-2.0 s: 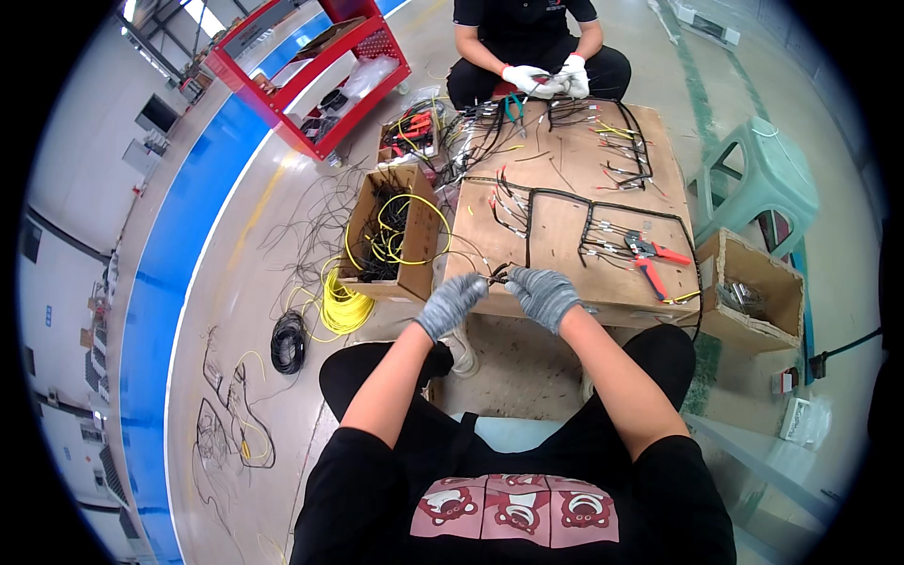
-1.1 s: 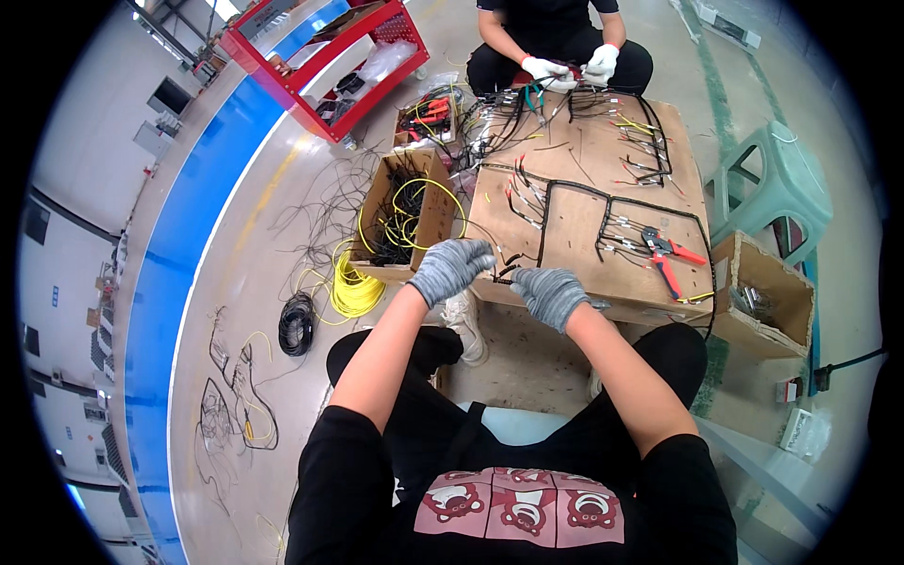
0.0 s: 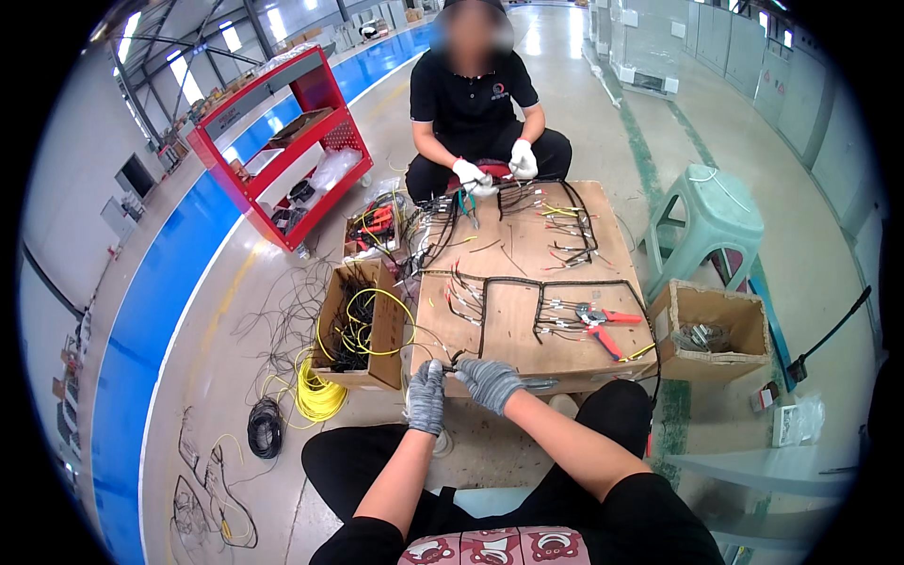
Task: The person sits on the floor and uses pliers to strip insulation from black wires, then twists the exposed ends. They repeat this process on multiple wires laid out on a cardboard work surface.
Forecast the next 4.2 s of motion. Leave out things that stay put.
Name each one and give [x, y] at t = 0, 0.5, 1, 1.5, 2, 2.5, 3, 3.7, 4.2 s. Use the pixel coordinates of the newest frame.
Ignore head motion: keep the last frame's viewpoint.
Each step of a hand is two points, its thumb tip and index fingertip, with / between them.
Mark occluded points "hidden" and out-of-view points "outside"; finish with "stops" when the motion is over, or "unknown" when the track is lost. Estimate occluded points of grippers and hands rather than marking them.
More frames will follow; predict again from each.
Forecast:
black wiring harness: [489, 285] [491, 289] [490, 291] [487, 293] [493, 295] [491, 293] [489, 286] [489, 286] [470, 280]
left hand: [438, 363]/[445, 369] [441, 356]/[448, 362] [452, 359]/[453, 363] [463, 368]/[456, 366] [439, 386]/[434, 376] [431, 395]/[435, 388] [411, 399]/[407, 390] [418, 397]/[431, 395] [405, 407]/[417, 407]
right hand: [465, 372]/[469, 370] [470, 368]/[468, 359] [468, 375]/[466, 365] [480, 377]/[473, 369] [593, 343]/[595, 329] [630, 508]/[636, 506] [622, 483]/[629, 479] [659, 385]/[659, 381] [626, 523]/[627, 523]

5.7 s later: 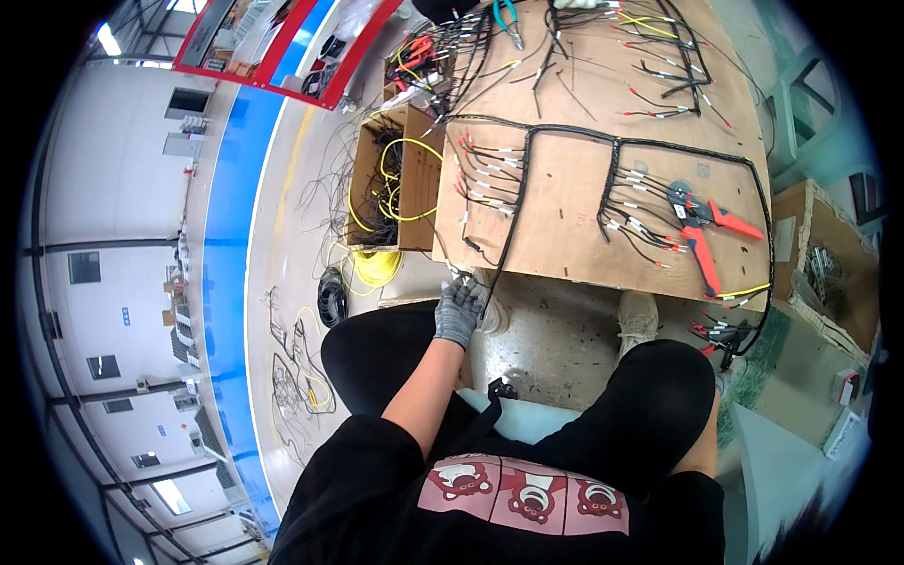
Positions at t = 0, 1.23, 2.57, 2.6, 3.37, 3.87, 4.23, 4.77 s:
orange-handled wire stripper pliers: hidden hidden hidden hidden hidden hidden [653, 479] [727, 446]
black wiring harness: [531, 134] [542, 126] [511, 120] [511, 120] [530, 111] [519, 102] [534, 114] [538, 124]
left hand: [447, 275]/[463, 271] [448, 265]/[449, 255] [423, 252]/[432, 250] [424, 252]/[432, 249] [433, 238]/[436, 236] [418, 236]/[421, 228] [426, 244]/[425, 238] [439, 247]/[440, 246]
right hand: [706, 362]/[728, 370] [706, 358]/[721, 357] [693, 364]/[722, 368] [698, 365]/[724, 369] [726, 462]/[729, 460] [653, 475]/[664, 476] [648, 469]/[656, 470] [710, 450]/[724, 446]

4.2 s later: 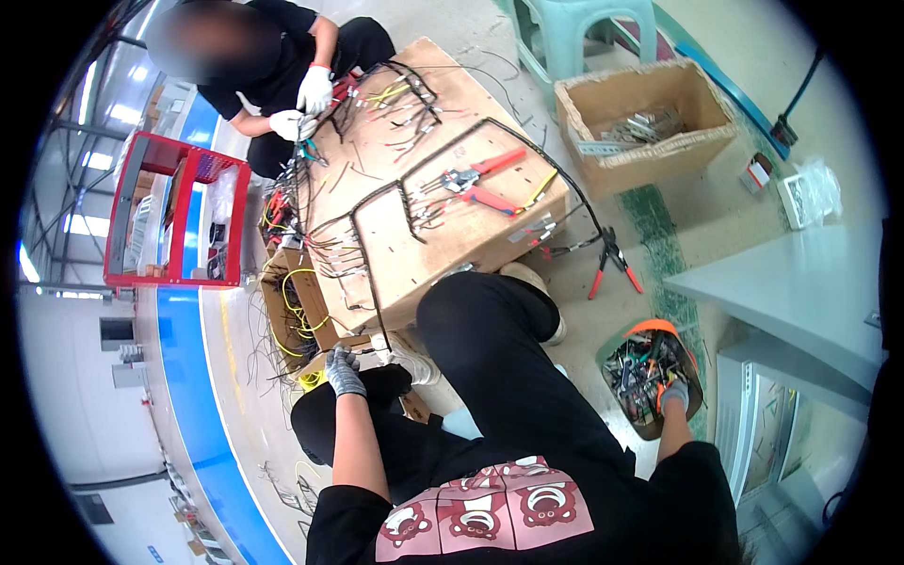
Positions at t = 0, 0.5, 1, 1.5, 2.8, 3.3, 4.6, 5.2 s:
orange-handled wire stripper pliers: [674, 391] [676, 299] [549, 319] [423, 462] [358, 278] [362, 280] [361, 285] [355, 287]
black wiring harness: [353, 218] [348, 226] [356, 221] [339, 238] [335, 234] stops
left hand: [339, 346]/[337, 343] [350, 344]/[350, 343] [369, 326]/[370, 323] [355, 322]/[351, 318] [345, 294]/[348, 286] [342, 298]/[347, 292] [327, 286]/[325, 285] [330, 286]/[328, 286]
right hand: [661, 389]/[670, 384] [667, 316]/[675, 302] [552, 341]/[552, 320] [432, 491]/[425, 460] [367, 282]/[370, 271] [369, 285]/[371, 273] [368, 284]/[367, 275] [361, 287]/[360, 274]

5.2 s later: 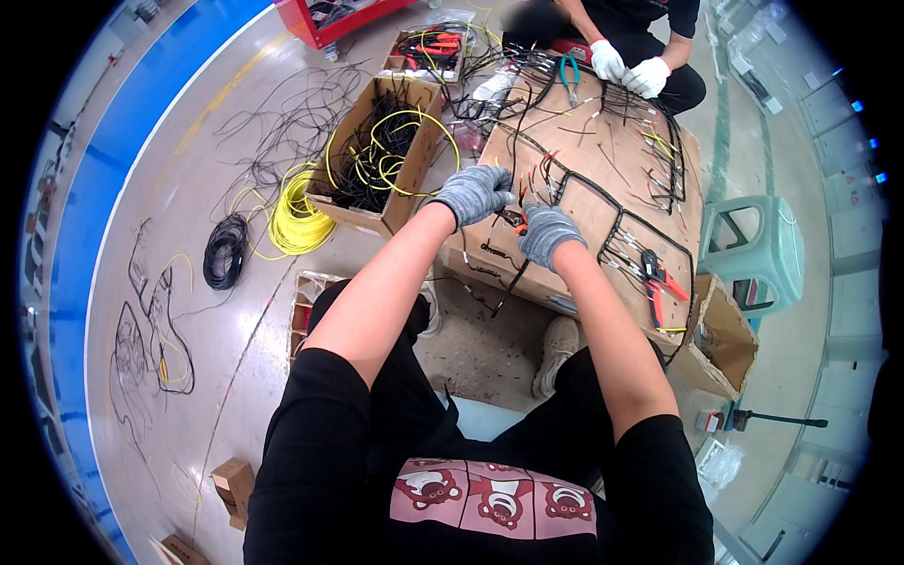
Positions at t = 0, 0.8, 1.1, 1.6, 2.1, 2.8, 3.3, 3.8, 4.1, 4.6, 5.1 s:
orange-handled wire stripper pliers: [517, 222] [533, 224] [519, 242] [508, 241] [492, 236] [492, 234] [502, 241] [558, 264] [567, 316] [543, 318] [482, 255]
left hand: [508, 197]/[499, 191] [437, 200]/[432, 202] [465, 203]/[459, 211] [478, 207]/[470, 208] [480, 210]/[469, 209] [479, 211]/[468, 212] [426, 197]/[423, 207] [389, 238]/[397, 243] [453, 277]/[455, 288] [425, 241]/[424, 249] [458, 229]/[444, 227]
right hand: [527, 233]/[532, 220] [541, 243]/[548, 227] [533, 260]/[541, 245] [523, 253]/[532, 239] [510, 250]/[513, 229] [508, 247]/[511, 227] [520, 257]/[526, 244] [547, 278]/[556, 261] [552, 333]/[559, 314] [539, 333]/[549, 313] [503, 265]/[506, 239]

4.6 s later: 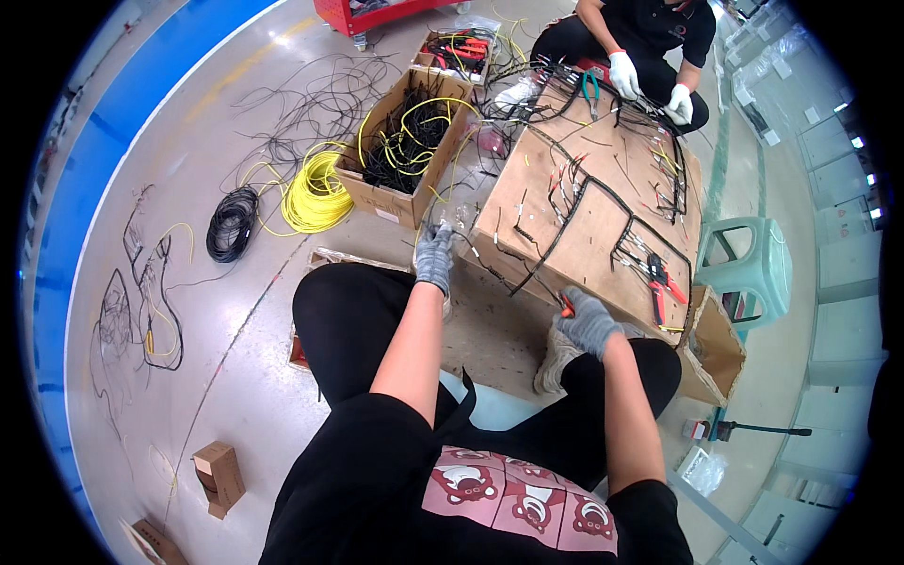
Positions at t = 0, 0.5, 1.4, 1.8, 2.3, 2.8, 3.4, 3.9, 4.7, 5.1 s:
orange-handled wire stripper pliers: [562, 302] [511, 237] [510, 243] [590, 245] [663, 240] [585, 219] [577, 226] stops
left hand: [448, 225]/[446, 233] [490, 212]/[475, 210] [462, 198]/[459, 193] [386, 139]/[378, 145] [503, 222]/[499, 205] [545, 205]/[545, 207] [563, 213]/[565, 215] stops
right hand: [558, 316]/[567, 298] [531, 248]/[534, 225] [526, 261]/[533, 243] [584, 256]/[593, 244] [645, 233]/[640, 225] [591, 233]/[597, 225] [592, 243]/[595, 228] stops

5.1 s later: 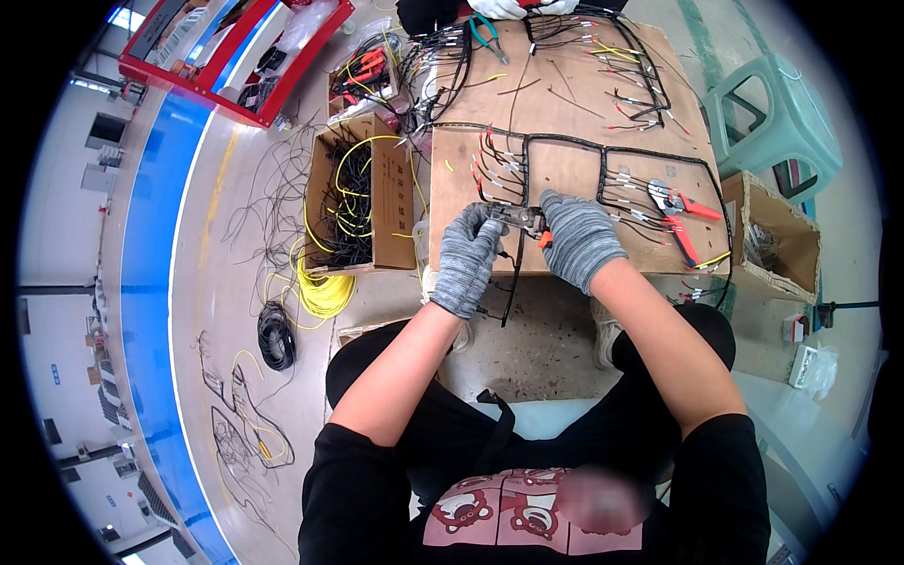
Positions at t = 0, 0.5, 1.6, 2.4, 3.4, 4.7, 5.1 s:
orange-handled wire stripper pliers: [530, 222] [529, 222] [561, 201] [537, 231] [515, 240] [559, 209] [493, 233]
left hand: [496, 219]/[501, 214] [497, 220]/[501, 216] [474, 221]/[480, 215] [465, 248]/[464, 242] [484, 241]/[488, 237] [445, 249]/[448, 244] [487, 252]/[482, 249]
right hand: [556, 233]/[553, 212] [554, 234]/[553, 213] [531, 216]/[541, 229] [543, 246]/[555, 229] [539, 259]/[538, 219] [537, 228]/[534, 229] [496, 245]/[495, 222]

